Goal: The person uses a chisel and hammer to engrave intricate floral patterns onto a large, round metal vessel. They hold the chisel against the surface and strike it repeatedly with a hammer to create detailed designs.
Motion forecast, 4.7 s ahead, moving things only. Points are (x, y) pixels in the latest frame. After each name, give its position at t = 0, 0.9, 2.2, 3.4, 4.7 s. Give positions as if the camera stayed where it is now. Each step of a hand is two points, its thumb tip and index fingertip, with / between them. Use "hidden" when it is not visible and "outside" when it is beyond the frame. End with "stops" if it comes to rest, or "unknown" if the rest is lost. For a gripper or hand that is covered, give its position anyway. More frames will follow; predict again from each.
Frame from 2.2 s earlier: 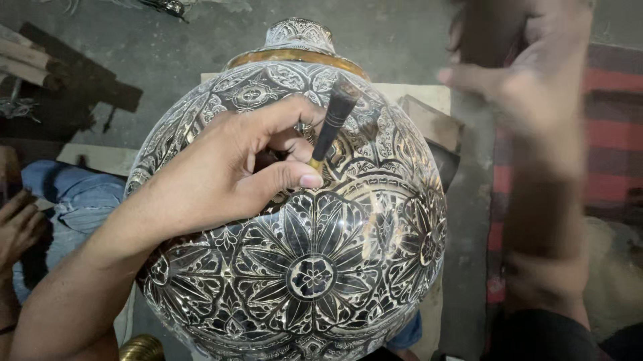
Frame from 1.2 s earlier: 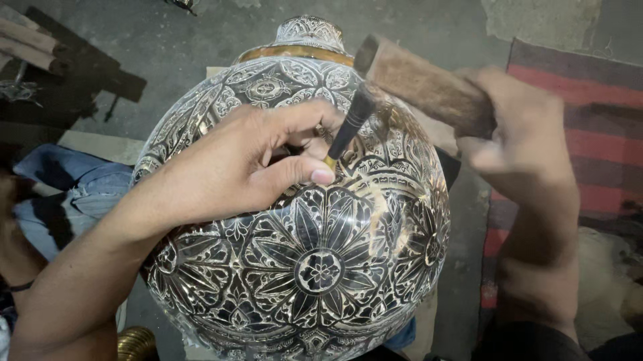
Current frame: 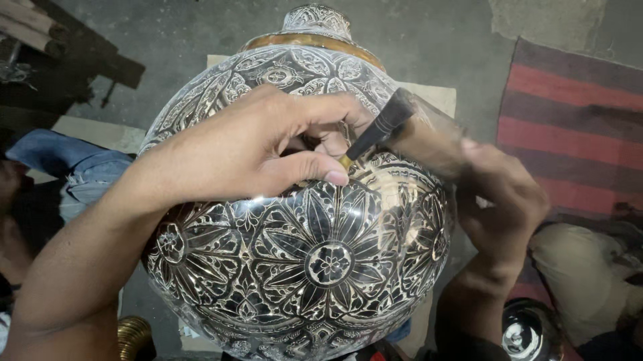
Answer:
dark metal chisel with yellow band: (373, 134) (372, 133) (367, 130) (381, 126) (367, 115)
wooden mallet stick: (432, 140) (595, 96) (459, 114) (514, 201) (524, 40)
left hand: (344, 177)/(373, 127) (350, 178)/(370, 145) (339, 182)/(355, 157) (381, 178)/(368, 134) (372, 166)/(361, 125)
right hand: (467, 169)/(472, 144) (515, 114)/(546, 71) (501, 162)/(507, 110) (465, 213)/(489, 202) (508, 68)/outside

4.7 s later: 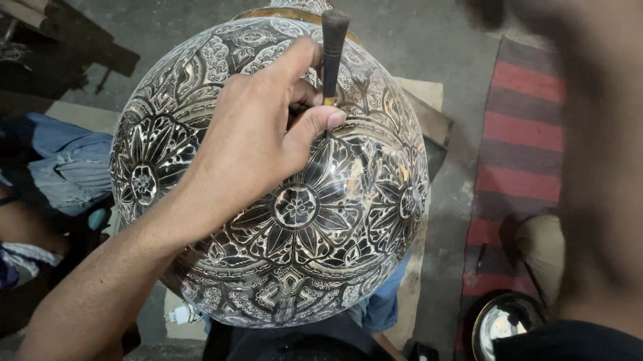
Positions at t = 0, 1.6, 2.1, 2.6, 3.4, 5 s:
dark metal chisel with yellow band: (332, 62) (345, 74) (347, 74) (346, 74) (336, 76) (343, 81)
wooden mallet stick: (487, 12) hidden hidden (450, 27) (433, 15) (429, 26)
left hand: (337, 113)/(326, 72) (343, 119)/(341, 73) (334, 118)/(335, 88) (333, 122)/(335, 91) (329, 129)/(325, 82) (330, 125)/(334, 83)

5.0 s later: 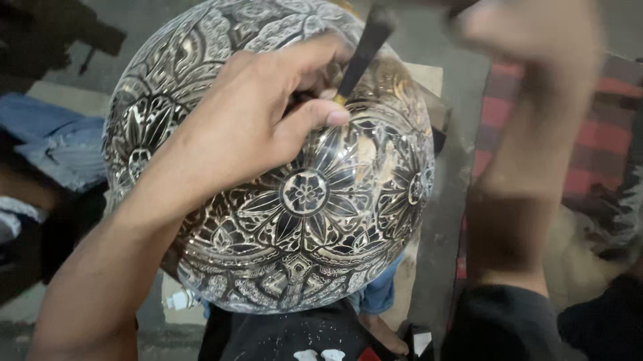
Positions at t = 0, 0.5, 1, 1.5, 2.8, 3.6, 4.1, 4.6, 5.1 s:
dark metal chisel with yellow band: (361, 59) (361, 60) (361, 63) (363, 61) (321, 76) (326, 69) (334, 69) (339, 68) (343, 76)
wooden mallet stick: (442, 4) (459, 4) (441, 6) (425, 7) (536, 151) hidden hidden hidden (467, 26)
left hand: (345, 107)/(350, 62) (338, 111)/(347, 66) (337, 109)/(350, 65) (341, 112)/(352, 70) (330, 126)/(310, 88) (338, 119)/(318, 76) (327, 120)/(323, 83) (329, 118)/(324, 76) (332, 127)/(329, 91)

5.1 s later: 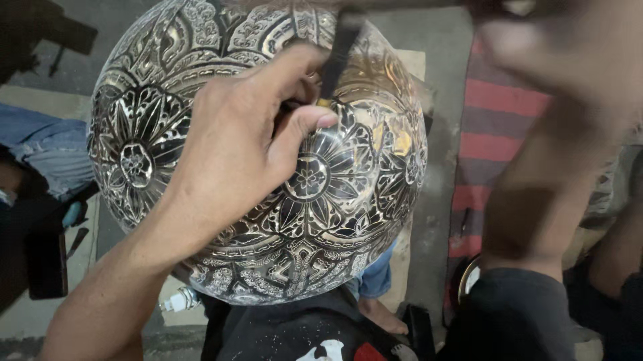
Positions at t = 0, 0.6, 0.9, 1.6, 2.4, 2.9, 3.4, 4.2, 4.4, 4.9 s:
dark metal chisel with yellow band: (337, 58) (340, 66) (323, 50) (379, 37) (374, 49) (370, 47) (367, 49) (367, 49) (365, 51) (358, 56)
wooden mallet stick: (452, 5) (522, 4) (492, 32) (427, 130) (459, 18) (492, 26) (449, 24) (512, 23) (514, 24) (462, 23)
left hand: (328, 111)/(323, 74) (329, 117)/(328, 72) (318, 106)/(318, 73) (360, 96)/(364, 64) (351, 101)/(358, 80) (349, 98)/(358, 69) (345, 99)/(354, 75) (339, 95)/(355, 69) (342, 96)/(351, 76) (333, 99)/(340, 87)
right hand: (483, 26)/outside (469, 37)/outside (475, 96)/(515, 41) (438, 155)/(454, 122) (476, 68)/(493, 12) (470, 71)/(499, 7) (463, 72)/(502, 23) (461, 72)/(487, 29) (466, 52)/(497, 2) (464, 55)/(492, 4)

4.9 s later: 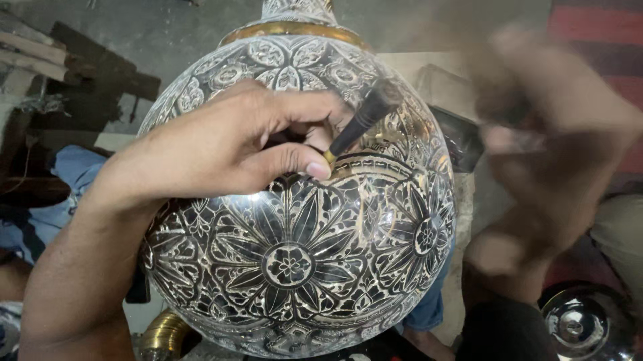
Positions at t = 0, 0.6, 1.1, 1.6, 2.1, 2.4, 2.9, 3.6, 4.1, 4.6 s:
dark metal chisel with yellow band: (358, 124) (357, 125) (356, 127) (339, 106) (341, 107) (341, 112) (338, 133) (341, 129) (343, 129) (343, 104)
wooden mallet stick: (492, 65) (511, 69) (564, 62) (467, 84) (524, 34) (546, 42) (568, 77) (557, 78) (516, 77) (531, 168)
left hand: (329, 177)/(342, 155) (322, 182)/(333, 147) (321, 183)/(342, 147) (323, 166)/(331, 128) (325, 163)/(344, 124) (325, 166)/(343, 132) (316, 193)/(323, 150) (322, 185)/(334, 149) (322, 181)/(346, 142) (323, 173)/(335, 142)
right hand: (500, 98)/(528, 45) (490, 107)/(517, 58) (487, 115)/(510, 67) (506, 120)/(512, 66) (508, 73)/(505, 6) (503, 87)/(505, 30) (500, 132)/(528, 82) (498, 129)/(536, 68) (492, 139)/(534, 91) (481, 196)/(516, 181)

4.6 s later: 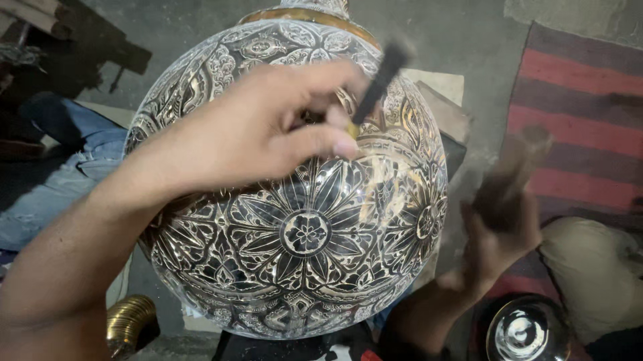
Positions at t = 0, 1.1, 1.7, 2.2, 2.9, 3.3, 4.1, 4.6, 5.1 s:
dark metal chisel with yellow band: (376, 88) (50, 245) (189, 289) (297, 280) (312, 266) (317, 273) (312, 215) (299, 198) (313, 187)
wooden mallet stick: (509, 178) (438, 268) (455, 242) (487, 250) (544, 219) (539, 204) (369, 179) (389, 154) (415, 145)
left hand: (349, 150)/(360, 124) (85, 258)/(74, 244) (229, 298)/(199, 277) (301, 295)/(285, 285) (311, 286)/(301, 266) (315, 279)/(324, 266) (299, 224)/(302, 213) (288, 206)/(293, 193) (298, 197)/(305, 182)
right hand: (464, 200)/(495, 189) (415, 265)/(436, 247) (406, 223)/(428, 215) (462, 252)/(484, 261) (487, 245)/(486, 224) (492, 244)/(475, 212) (415, 203)/(406, 190) (388, 175)/(386, 166) (394, 165)/(395, 158)

